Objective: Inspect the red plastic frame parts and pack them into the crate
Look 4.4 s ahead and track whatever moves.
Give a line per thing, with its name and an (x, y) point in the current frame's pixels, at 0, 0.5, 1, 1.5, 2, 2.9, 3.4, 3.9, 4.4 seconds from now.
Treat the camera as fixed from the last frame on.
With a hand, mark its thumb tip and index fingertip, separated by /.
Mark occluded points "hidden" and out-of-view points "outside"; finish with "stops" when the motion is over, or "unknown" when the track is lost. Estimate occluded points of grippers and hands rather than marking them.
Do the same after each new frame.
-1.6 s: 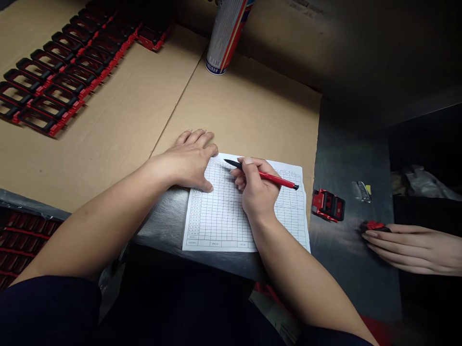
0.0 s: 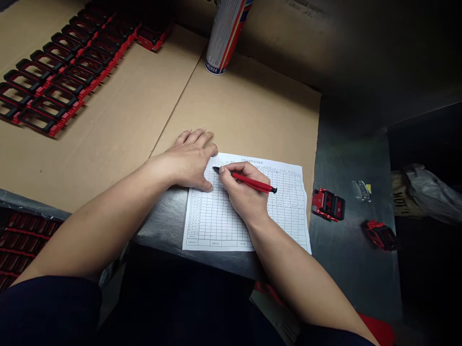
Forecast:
red and black pen: (245, 180) (245, 180) (245, 180) (247, 180) (246, 179) (247, 180) (246, 180) (253, 179) (285, 178)
right hand: (222, 167)/(223, 170) (221, 168)/(222, 170) (222, 169)/(222, 171) (224, 168)/(224, 170) (224, 168)/(223, 170) (224, 167)/(223, 170) (224, 168)/(223, 170) (230, 164)/(230, 168) (263, 158)/(260, 160)

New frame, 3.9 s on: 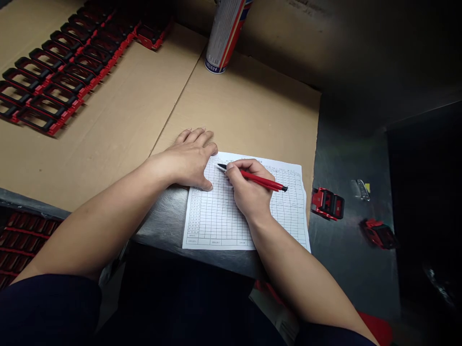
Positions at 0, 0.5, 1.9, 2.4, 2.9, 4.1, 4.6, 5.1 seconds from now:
red and black pen: (253, 178) (285, 177) (252, 175) (250, 176) (255, 173) (253, 165) (268, 163) (258, 164)
right hand: (230, 163)/(230, 167) (263, 157)/(260, 159) (227, 165)/(227, 168) (226, 165)/(225, 168) (230, 162)/(230, 166) (249, 168)/(239, 170) (262, 161)/(257, 160) (255, 165)/(246, 165)

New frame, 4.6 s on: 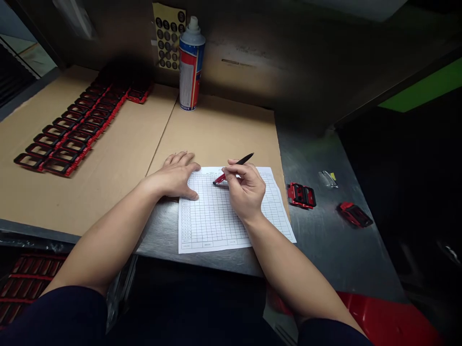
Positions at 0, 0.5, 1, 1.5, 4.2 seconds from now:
red and black pen: (232, 170) (227, 173) (281, 195) (388, 283) hidden
white printed paper form: (233, 208) (233, 208) (227, 202) (248, 196) (213, 248)
left hand: (197, 198)/(199, 169) (196, 199)/(199, 168) (189, 187)/(192, 157) (197, 157)/(192, 116) (153, 219)/(154, 214)
right hand: (228, 170)/(225, 170) (225, 174)/(218, 175) (274, 190)/(280, 175) (341, 248)/(356, 234) unknown

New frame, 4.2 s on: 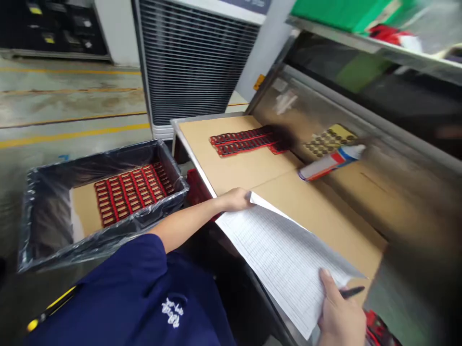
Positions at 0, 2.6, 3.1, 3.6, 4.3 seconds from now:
white printed paper form: (285, 259) outside outside outside outside
left hand: (252, 209)/(256, 207) outside outside outside outside

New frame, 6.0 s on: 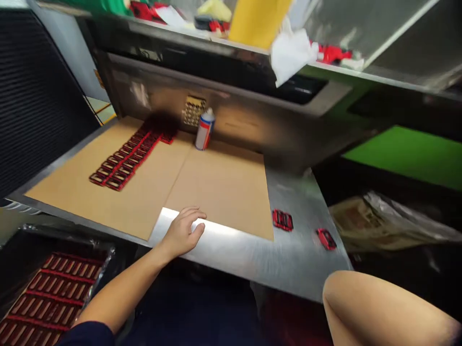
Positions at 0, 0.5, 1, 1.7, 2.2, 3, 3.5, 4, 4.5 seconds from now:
red and black plastic frame part: (282, 220) (282, 220) (282, 220) (251, 252) (207, 327) (210, 335) stops
left hand: (202, 224)/(208, 219) (211, 243)/(214, 239) (212, 245)/(215, 241) (229, 283)/(222, 254) (212, 316)/(209, 300) (207, 329)/(207, 326) (208, 336)/(210, 330) outside/(211, 330) outside/(214, 338)

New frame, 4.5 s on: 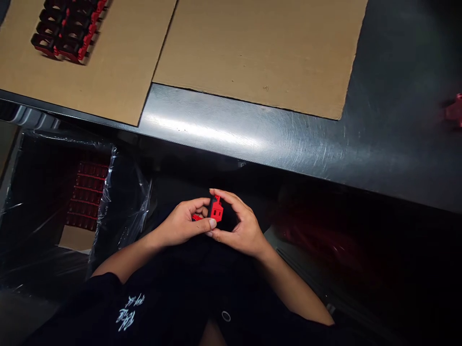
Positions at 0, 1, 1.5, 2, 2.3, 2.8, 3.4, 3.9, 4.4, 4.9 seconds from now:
left hand: (219, 223)/(220, 213) (211, 219)/(222, 200) (214, 230)/(212, 183) (216, 226)/(213, 184) (216, 225)/(210, 183) (215, 222)/(202, 183) (218, 231)/(205, 187) (217, 230)/(222, 194) (215, 232)/(205, 192) (216, 233)/(209, 192)
right hand: (207, 228)/(212, 191) (225, 223)/(217, 218) (212, 222)/(210, 221) (212, 220)/(210, 220) (221, 221)/(216, 217) (214, 219)/(216, 204) (221, 216)/(218, 207) (211, 221)/(216, 213) (223, 211)/(220, 206) (218, 210)/(215, 208)

